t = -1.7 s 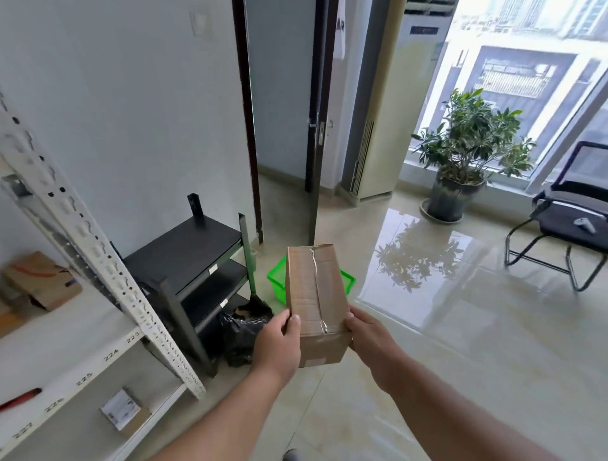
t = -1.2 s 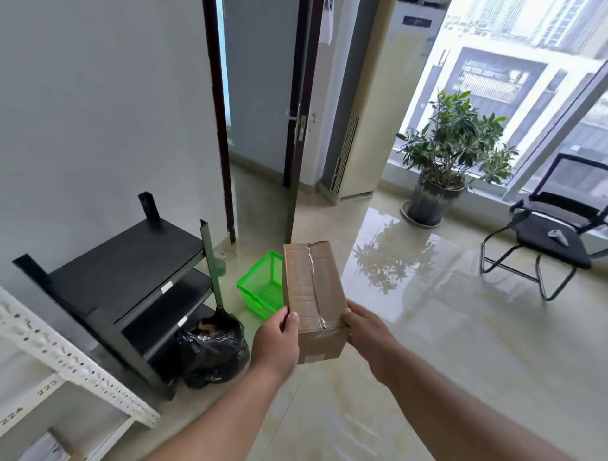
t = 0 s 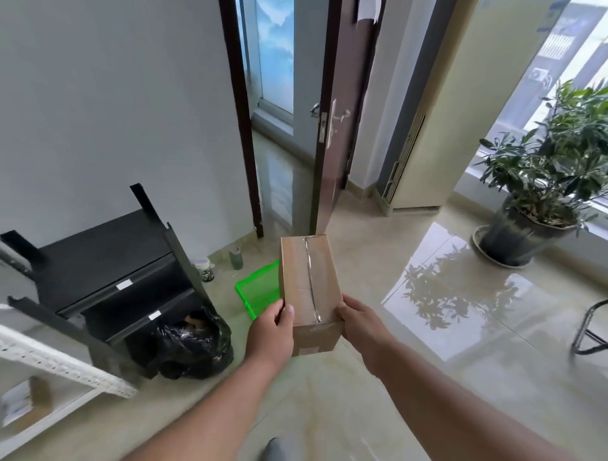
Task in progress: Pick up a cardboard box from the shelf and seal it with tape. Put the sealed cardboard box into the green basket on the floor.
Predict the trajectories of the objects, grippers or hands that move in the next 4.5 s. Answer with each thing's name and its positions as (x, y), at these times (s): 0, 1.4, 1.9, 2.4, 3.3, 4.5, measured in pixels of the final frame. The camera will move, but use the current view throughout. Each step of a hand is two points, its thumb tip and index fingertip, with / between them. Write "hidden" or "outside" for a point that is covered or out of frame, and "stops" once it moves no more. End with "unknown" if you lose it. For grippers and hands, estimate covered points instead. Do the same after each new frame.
taped brown cardboard box: (311, 295) (313, 225) (299, 232) (299, 232) hidden hidden
left hand: (289, 305)/(286, 299) (308, 238)/(301, 241) (296, 240)/(288, 238) (270, 246)/(261, 245) outside outside
right hand: (342, 311)/(319, 301) (335, 236)/(326, 234) (336, 233)/(339, 244) (305, 233)/(302, 235) (93, 321)/(88, 334) outside

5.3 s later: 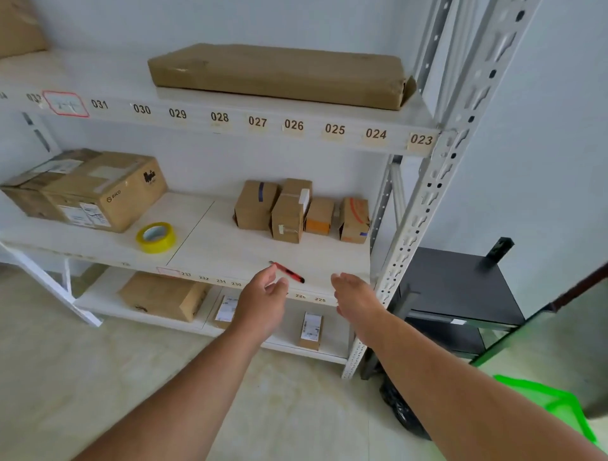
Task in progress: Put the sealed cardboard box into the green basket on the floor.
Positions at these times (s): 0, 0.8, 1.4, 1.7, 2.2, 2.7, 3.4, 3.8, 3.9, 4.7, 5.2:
small cardboard box with red stripe and barcode: (354, 220) (354, 220) (354, 220) (354, 220) (354, 216) (347, 229) (238, 234) (233, 246) (234, 244) (230, 241) (227, 239)
left hand: (283, 276)/(275, 261) (302, 231)/(297, 226) (320, 216)/(316, 213) (335, 211)/(331, 207) (348, 224)/(356, 224) (342, 225)/(346, 218) (235, 247)/(247, 233) (232, 275)/(247, 265) (232, 270)/(248, 263) (223, 254)/(231, 246) (166, 249)/(164, 234)
right hand: (333, 278)/(330, 282) (343, 239)/(341, 240) unknown

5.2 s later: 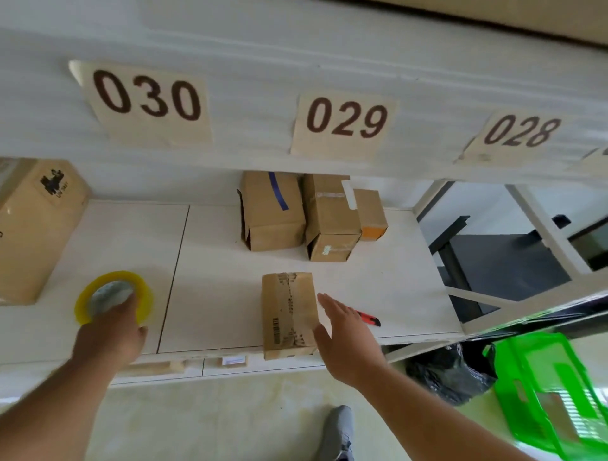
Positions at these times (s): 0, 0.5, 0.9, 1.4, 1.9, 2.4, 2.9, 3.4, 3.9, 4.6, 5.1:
yellow roll of packing tape: (114, 301) (158, 283) (249, 350) (293, 384) outside outside outside (329, 430) (297, 437) (297, 422) (295, 422)
left hand: (148, 326)/(129, 296) (143, 289)/(151, 278) (206, 371)/(183, 299) (274, 415)/(293, 374) (246, 376)/(252, 398) (266, 391)/(269, 376) (288, 353)/(294, 381) (303, 269)/(309, 288) (295, 256)/(293, 260) (289, 252)/(287, 257) (288, 262)/(285, 265)
right hand: (316, 319)/(320, 289) (263, 316)/(259, 284) (212, 430)/(242, 396) (278, 395)/(305, 403) (267, 411)/(257, 395) (300, 403)/(276, 417) (315, 424)/(312, 370) (323, 371)/(324, 357) (309, 365)/(298, 377) (309, 354)/(297, 365) (305, 354)/(295, 367)

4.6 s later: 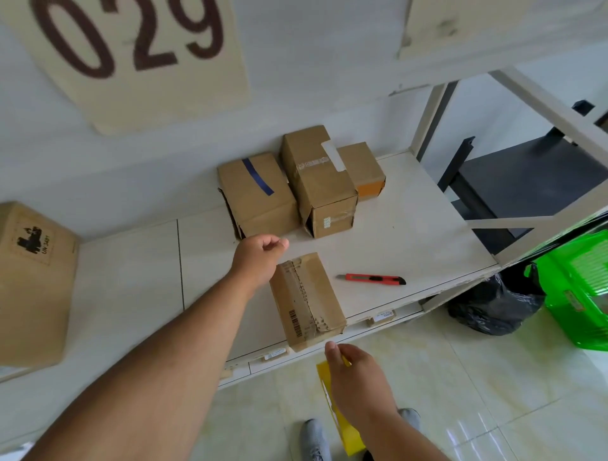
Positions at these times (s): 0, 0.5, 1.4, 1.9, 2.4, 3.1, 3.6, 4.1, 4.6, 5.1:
yellow roll of packing tape: (342, 407) (342, 405) (342, 393) (345, 389) (334, 376) (343, 366) (348, 377) (353, 370) (353, 372) (349, 368)
red utility knife: (372, 278) (372, 278) (372, 278) (372, 278) (372, 278) (356, 294) (356, 305) (367, 297) (355, 326) (347, 320)
left hand: (286, 238)/(286, 244) (289, 249)/(287, 252) (299, 263)/(298, 261) (323, 360)/(319, 362) (327, 343)/(330, 345) (333, 331)/(326, 330) (342, 328)/(341, 331) (342, 323)/(334, 324) (338, 326)/(329, 327) (338, 325)/(334, 325)
right hand: (335, 337)/(327, 350) (332, 337)/(327, 351) (332, 332)/(328, 345) (335, 336)/(350, 339) (373, 293)/(368, 287) (358, 306)/(353, 298) (349, 311)/(336, 294) (372, 302)/(365, 299) (367, 324)/(358, 320) (343, 318)/(327, 300)

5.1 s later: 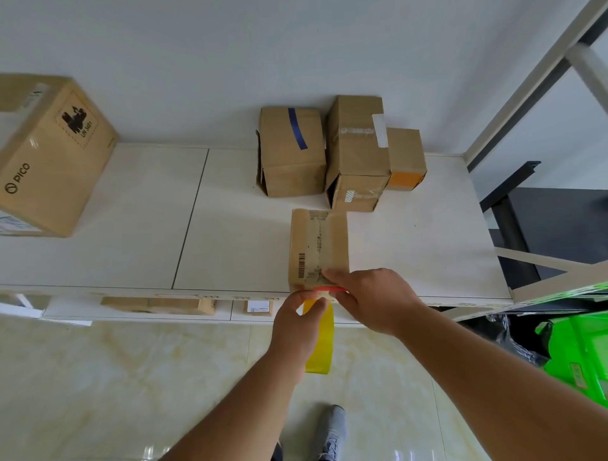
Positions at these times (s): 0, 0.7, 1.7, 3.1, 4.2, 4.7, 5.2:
yellow roll of packing tape: (319, 336) (323, 341) (322, 345) (318, 341) (316, 388) hidden hidden
red utility knife: (333, 289) (336, 282) (345, 299) (397, 280) stops
left hand: (323, 294)/(319, 293) (328, 303)/(325, 299) (322, 297)/(326, 299) (318, 296)/(324, 302) (304, 290)/(319, 276) (47, 400)/(104, 364) outside
right hand: (330, 287)/(321, 266) (330, 280)/(324, 266) (359, 305)/(352, 299) (309, 291)/(315, 256) (298, 349)/(337, 264) unknown

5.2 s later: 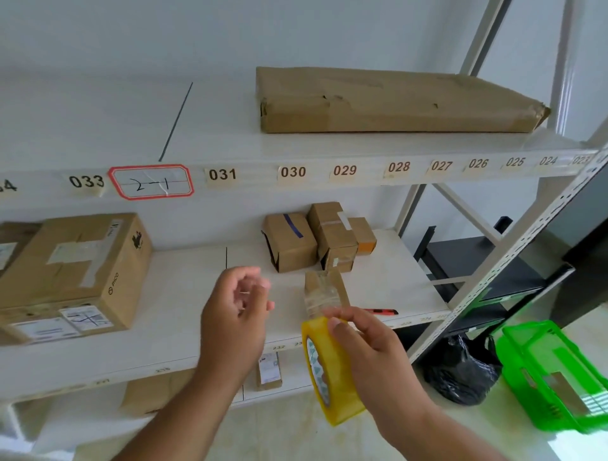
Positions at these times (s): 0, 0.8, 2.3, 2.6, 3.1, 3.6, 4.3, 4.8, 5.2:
yellow roll of packing tape: (333, 369) (331, 372) (265, 340) (217, 296) (209, 309) stops
left hand: (262, 281)/(266, 271) (320, 312)/(323, 300) (267, 320)/(270, 344) (230, 309)/(221, 317) (254, 307)/(249, 306) (312, 300)/(305, 305) (310, 298)/(304, 305) (302, 295)/(305, 308) (304, 293)/(305, 305)
right hand: (332, 316)/(321, 309) (323, 326)/(311, 321) (282, 309)/(270, 339) (327, 307)/(325, 318) (341, 303)/(345, 301) (322, 305)/(311, 297) (314, 276)/(321, 278) (326, 322)/(316, 302) (329, 307)/(319, 306)

